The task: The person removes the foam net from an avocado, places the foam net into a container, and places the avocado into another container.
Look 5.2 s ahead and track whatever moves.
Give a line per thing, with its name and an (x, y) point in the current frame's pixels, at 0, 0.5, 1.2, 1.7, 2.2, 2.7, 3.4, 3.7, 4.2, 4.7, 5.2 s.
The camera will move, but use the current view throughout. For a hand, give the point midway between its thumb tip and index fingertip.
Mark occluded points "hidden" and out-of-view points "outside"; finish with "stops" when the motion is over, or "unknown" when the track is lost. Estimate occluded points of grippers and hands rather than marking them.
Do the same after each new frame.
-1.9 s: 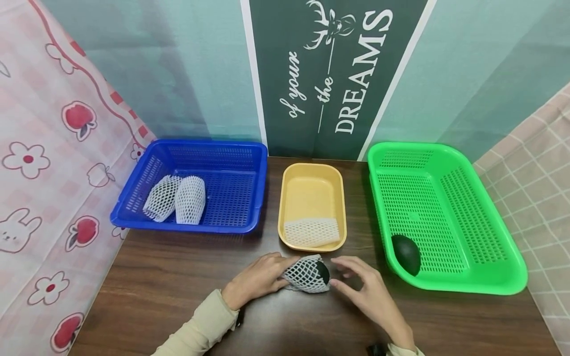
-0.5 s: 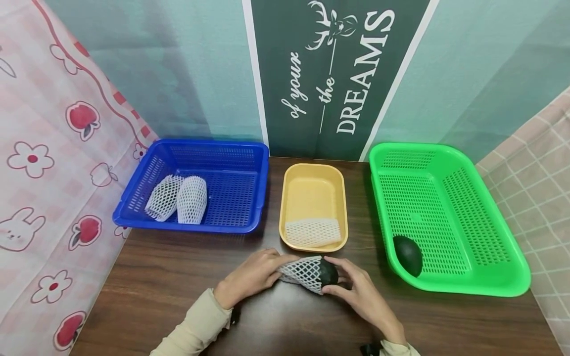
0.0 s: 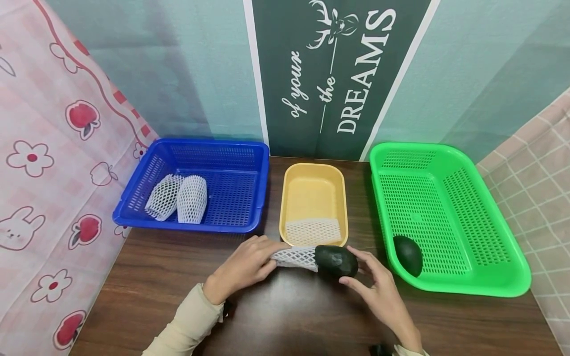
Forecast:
dark green avocado: (336, 261) (371, 245) (438, 242) (439, 250) (438, 254) stops
white foam net: (296, 259) (302, 235) (308, 206) (323, 203) (322, 209) (323, 220) (323, 213) (322, 212) stops
left hand: (288, 256) (293, 234) (296, 208) (312, 202) (315, 206) (319, 222) (324, 214) (324, 211) (323, 209) (323, 209) (318, 205)
right hand: (351, 267) (390, 253) (453, 251) (455, 252) (453, 255) (452, 257) (447, 256) (446, 258) (448, 253) (447, 251) (445, 247)

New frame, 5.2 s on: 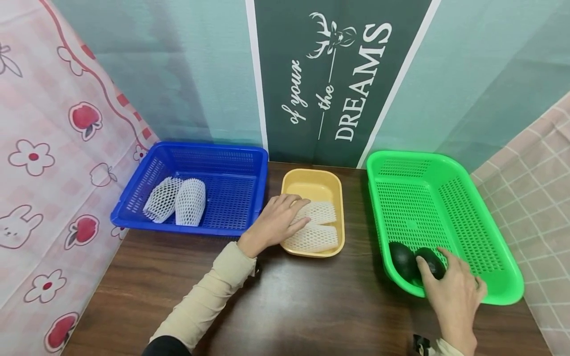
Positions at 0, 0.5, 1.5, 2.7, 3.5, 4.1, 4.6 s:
white foam net: (190, 203) (190, 203) (190, 203) (190, 203) (197, 202) (203, 201) (205, 201)
left hand: (315, 210) (305, 202) (254, 177) (206, 181) (195, 197) (205, 200) (205, 202)
right hand: (440, 255) (415, 243) (403, 248) stops

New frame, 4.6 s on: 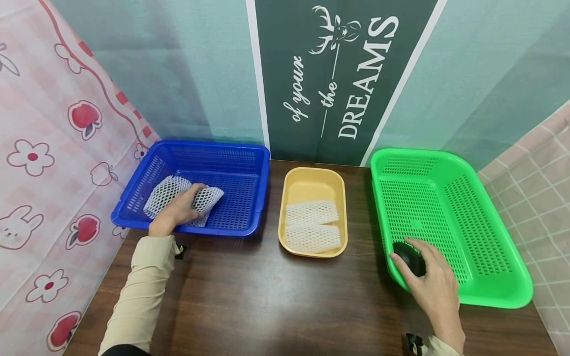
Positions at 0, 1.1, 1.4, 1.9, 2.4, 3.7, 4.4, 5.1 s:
dark green avocado: (201, 201) (216, 190) (225, 193) (246, 208) (275, 242) (305, 287) (304, 285) (299, 281)
white foam net: (206, 201) (221, 189) (231, 191) (251, 206) (280, 241) (310, 287) (309, 286) (301, 284)
left hand: (207, 201) (223, 190) (232, 193) (253, 209) (282, 247) (312, 296) (310, 289) (302, 285)

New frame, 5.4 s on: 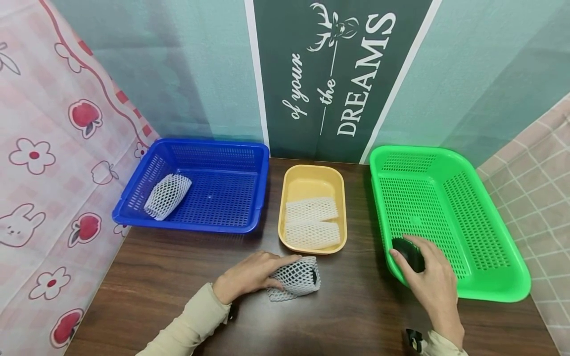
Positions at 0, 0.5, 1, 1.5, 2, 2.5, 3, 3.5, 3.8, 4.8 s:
dark green avocado: (298, 277) (300, 278) (302, 277) (306, 278) (309, 280) (310, 280) (323, 268) (364, 251) (403, 246) (475, 257)
white foam net: (296, 278) (294, 278) (296, 277) (296, 278) (296, 280) (300, 280) (301, 271) (299, 244) (302, 217) (314, 181)
left hand: (299, 278) (299, 277) (300, 276) (299, 276) (299, 277) (302, 276) (300, 264) (293, 239) (289, 212) (300, 188)
right hand: (406, 247) (400, 250) (337, 274) (319, 282) (317, 282) (319, 279) (336, 265) (382, 251) (417, 245) (490, 261)

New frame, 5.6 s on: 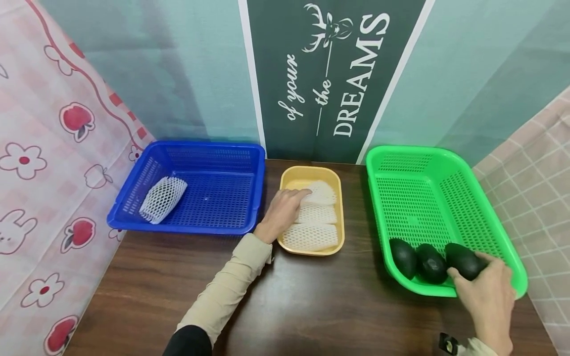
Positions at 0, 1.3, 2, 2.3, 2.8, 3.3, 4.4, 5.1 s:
left hand: (310, 197) (312, 201) (309, 201) (305, 199) (290, 189) (259, 180) (200, 186) (170, 185)
right hand: (477, 264) (475, 261) (414, 238) (404, 238) stops

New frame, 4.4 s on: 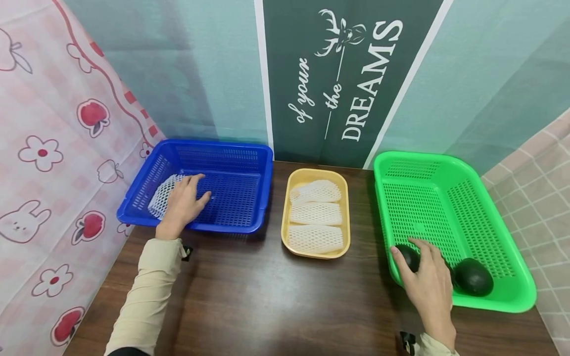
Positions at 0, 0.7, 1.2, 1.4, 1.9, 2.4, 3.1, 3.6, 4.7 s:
avocado in white foam net: (167, 196) (172, 192) (175, 192) (178, 192) (183, 193) (184, 189) (210, 182) (233, 184) (286, 226)
left hand: (208, 184) (179, 183) (176, 187) (180, 191) (185, 194) (186, 190) (213, 183) (237, 187) (290, 235)

